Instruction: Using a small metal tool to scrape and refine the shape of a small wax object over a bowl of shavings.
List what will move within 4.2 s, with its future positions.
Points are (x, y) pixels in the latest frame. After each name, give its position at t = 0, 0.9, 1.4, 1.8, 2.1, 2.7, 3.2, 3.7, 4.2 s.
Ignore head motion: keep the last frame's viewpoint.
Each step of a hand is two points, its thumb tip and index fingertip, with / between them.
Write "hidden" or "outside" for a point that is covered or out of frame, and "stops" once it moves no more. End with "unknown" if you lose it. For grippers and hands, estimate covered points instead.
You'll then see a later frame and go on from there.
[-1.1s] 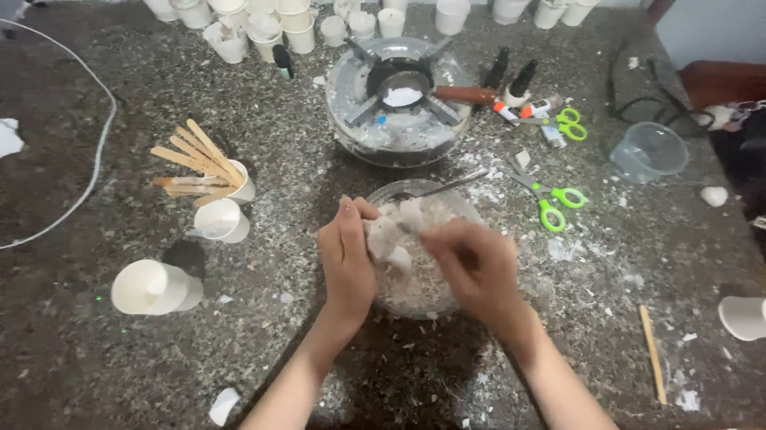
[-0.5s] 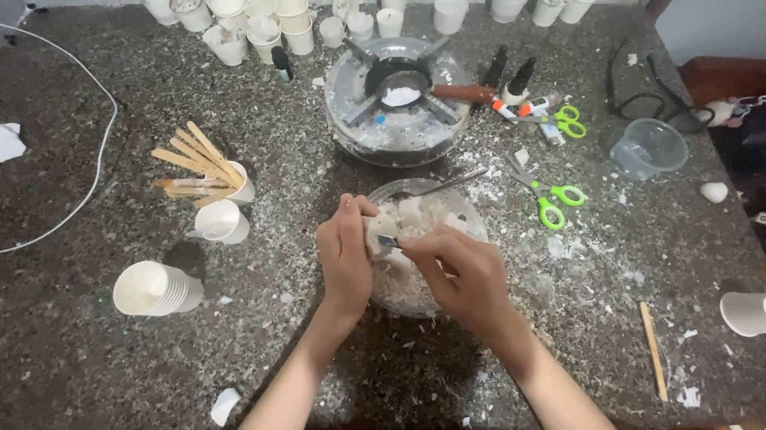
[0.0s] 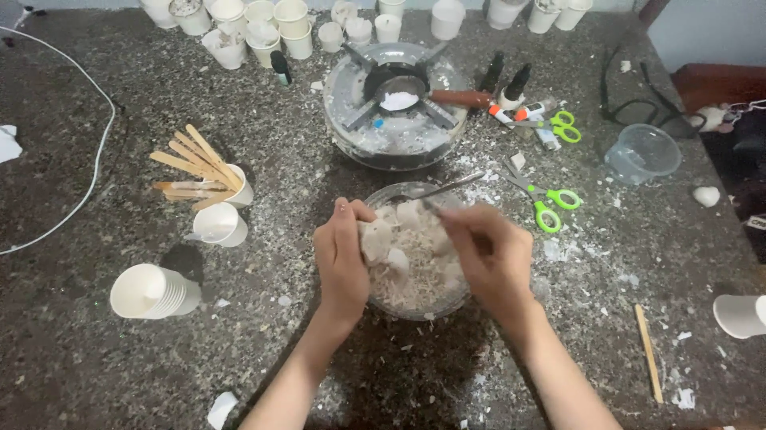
small white wax piece: (376, 239) (378, 242) (382, 246) (378, 238) (382, 242) (388, 225) (396, 235) (396, 236) (392, 230)
small metal scraping tool: (436, 209) (429, 215) (438, 208) (390, 260) (429, 214) (402, 249) (406, 235) (409, 233) (400, 243)
left hand: (338, 204)/(384, 248) (338, 203)/(384, 247) (341, 211)/(387, 254) (337, 207)/(387, 244) (347, 209)/(391, 251) (366, 205)/(403, 228) (373, 215)/(414, 244) (367, 212)/(412, 241) (372, 212)/(406, 236)
right hand: (443, 219)/(435, 218) (436, 223)/(428, 224) (447, 219)/(439, 215) (400, 260)/(392, 263) (439, 226)/(431, 219) (414, 256)/(407, 219) (416, 245)/(407, 231) (418, 241)/(407, 227) (413, 247)/(404, 232)

